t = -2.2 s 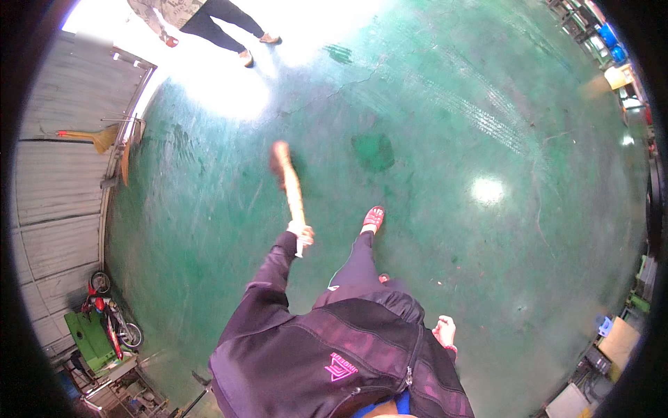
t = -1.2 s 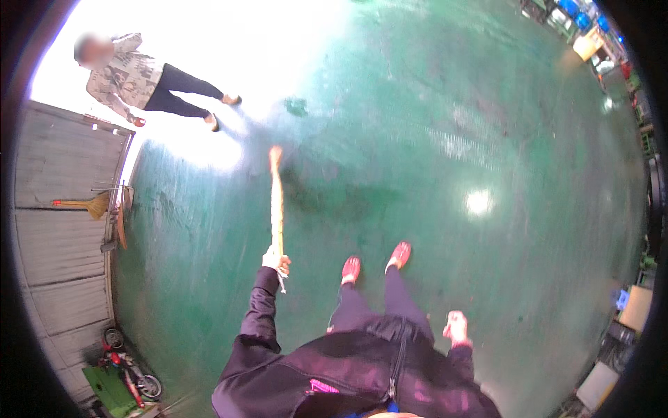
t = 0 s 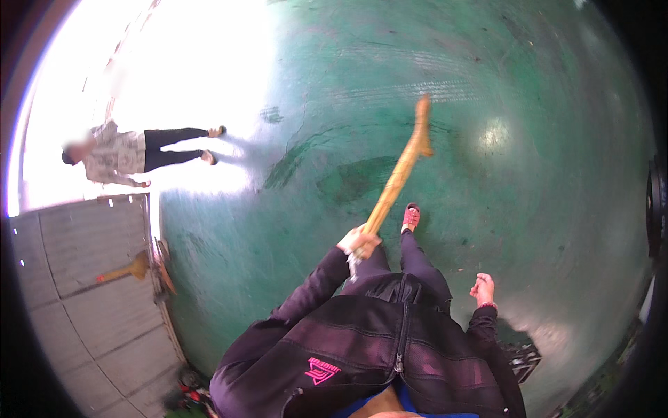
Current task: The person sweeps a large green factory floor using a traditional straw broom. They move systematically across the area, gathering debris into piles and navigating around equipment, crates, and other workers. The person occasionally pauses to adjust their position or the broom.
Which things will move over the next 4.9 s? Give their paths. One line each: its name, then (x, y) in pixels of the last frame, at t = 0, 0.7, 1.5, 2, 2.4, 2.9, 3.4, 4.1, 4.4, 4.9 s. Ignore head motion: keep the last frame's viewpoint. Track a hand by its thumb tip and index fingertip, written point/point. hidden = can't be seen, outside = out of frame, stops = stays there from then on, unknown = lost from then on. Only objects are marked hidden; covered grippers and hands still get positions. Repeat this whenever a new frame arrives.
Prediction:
straw broom with yellow wrapped handle: (402, 169) (456, 179) (257, 132) (400, 82) (414, 50) (312, 46) (447, 54) (343, 8) (309, 19) (439, 18)
left hand: (376, 242)/(375, 231) (434, 210)/(426, 210) (267, 145)/(269, 147) (404, 132)/(400, 130) (373, 83)/(370, 87) (317, 64)/(319, 67) (450, 93)/(441, 90) (348, 40)/(341, 37) (321, 33)/(316, 34) (438, 49)/(432, 42)
right hand: (478, 280)/(477, 276) (452, 303)/(452, 300) (453, 227)/(452, 222) (442, 214)/(442, 210) (476, 186)/(476, 182) (491, 177)/(490, 175) (493, 185)/(492, 184) (499, 106)/(497, 104) (489, 98)/(488, 98) (476, 91)/(475, 93)

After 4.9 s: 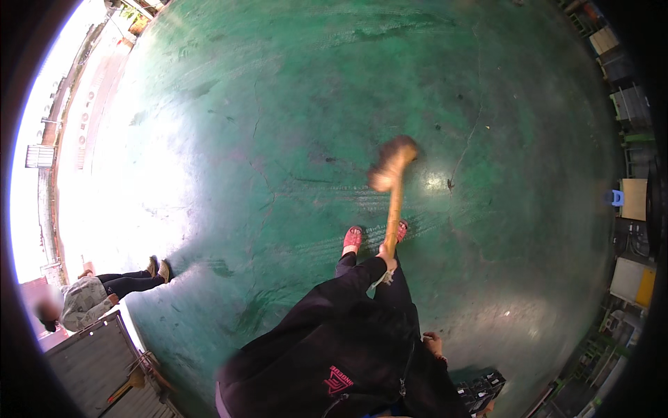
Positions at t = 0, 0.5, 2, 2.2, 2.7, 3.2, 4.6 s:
straw broom with yellow wrapped handle: (396, 195) (390, 178) (410, 108) (320, 94) (351, 78) (487, 73) (531, 87)
left hand: (393, 263)/(386, 243) (352, 250)/(352, 237) (390, 162)/(387, 157) (335, 136)/(330, 134) (367, 109)/(365, 124) (473, 93)/(465, 89) (521, 95)/(518, 95)
right hand: (426, 338)/(426, 334) (470, 283)/(469, 278) (481, 244)/(479, 242) (483, 217)/(481, 213) (484, 202)/(481, 200) (492, 190)/(488, 188) (515, 196)/(514, 195)

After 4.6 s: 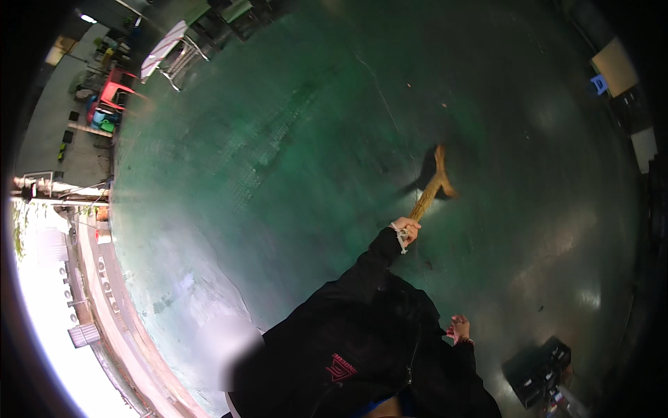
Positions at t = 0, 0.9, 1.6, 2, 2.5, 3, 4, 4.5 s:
straw broom with yellow wrapped handle: (431, 189) (269, 134) (396, 65) (330, 50) (418, 102) (454, 142) (376, 315) (469, 242)
left hand: (417, 223)/(414, 224) (275, 151)/(279, 154) (376, 90)/(367, 93) (331, 77)/(325, 77) (420, 145)/(416, 144) (399, 159)/(397, 158) (355, 285)/(361, 280) (438, 210)/(444, 210)
right hand: (454, 321)/(453, 318) (443, 266)/(442, 263) (446, 236)/(446, 231) (414, 273)/(411, 274) (379, 297)/(379, 297) (329, 287)/(331, 286) (309, 285)/(313, 285) (306, 267)/(310, 266)

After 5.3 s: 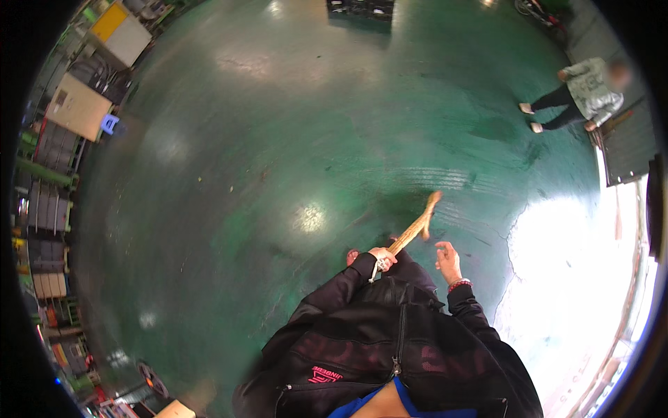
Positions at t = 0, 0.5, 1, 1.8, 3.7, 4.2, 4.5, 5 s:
straw broom with yellow wrapped handle: (414, 229) (386, 167) (510, 174) (383, 128) (467, 71) (410, 82) (379, 57) (455, 42)
left hand: (393, 260)/(387, 256) (379, 237)/(376, 219) (440, 208)/(440, 193) (330, 259)/(328, 252) outside unknown
right hand: (440, 252)/(438, 248) (407, 213)/(396, 229) (485, 198)/(483, 203) (391, 171)/(394, 171) (469, 101)/(470, 103) (411, 112)/(417, 113) (400, 86)/(405, 87) (456, 68)/(456, 69)

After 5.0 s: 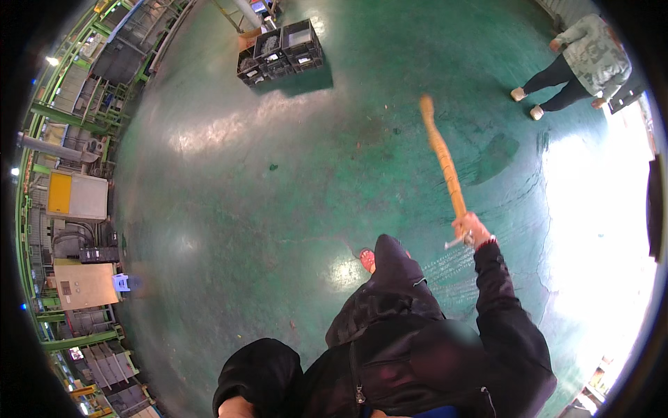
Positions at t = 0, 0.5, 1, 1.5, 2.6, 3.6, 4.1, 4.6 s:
straw broom with yellow wrapped handle: (443, 156) (393, 150) (347, 131) (430, 78) (364, 76) (265, 128) (391, 53) (306, 91)
right hand: (455, 223)/(455, 222) (402, 206)/(409, 200) (403, 172)/(406, 171) (429, 108)/(430, 111) (390, 109)/(394, 109) (319, 148)/(322, 146) (390, 66)/(388, 68) (321, 127)/(330, 123)

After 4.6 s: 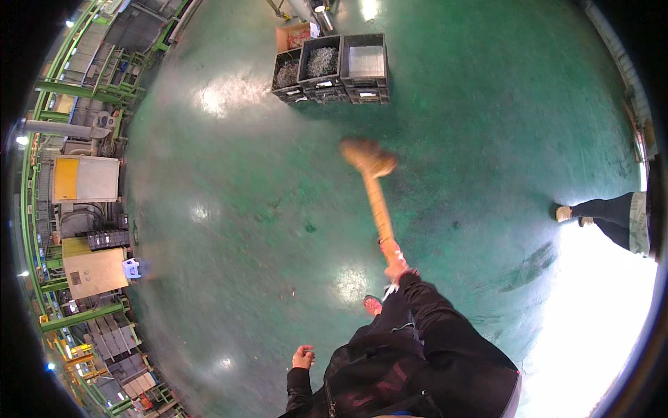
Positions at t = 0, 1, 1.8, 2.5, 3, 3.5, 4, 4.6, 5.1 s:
straw broom with yellow wrapped handle: (376, 195) (483, 186) (395, 158) (270, 230) (218, 262) (273, 126) (250, 160) (236, 111) (202, 202)
left hand: (311, 353)/(311, 348) (305, 343)/(304, 337) (294, 314)/(294, 309) (292, 329)/(294, 327) (319, 339)/(324, 338) (280, 293)/(279, 289) (264, 295)/(263, 291) (271, 292)/(271, 289) (295, 302)/(300, 304)
right hand: (389, 267)/(399, 259) (476, 237)/(476, 239) (429, 232)/(434, 230) (329, 207)/(328, 208) (246, 245)/(247, 247) (328, 155)/(330, 150) (285, 181)/(287, 181) (263, 118)/(265, 115) (223, 194)/(226, 192)

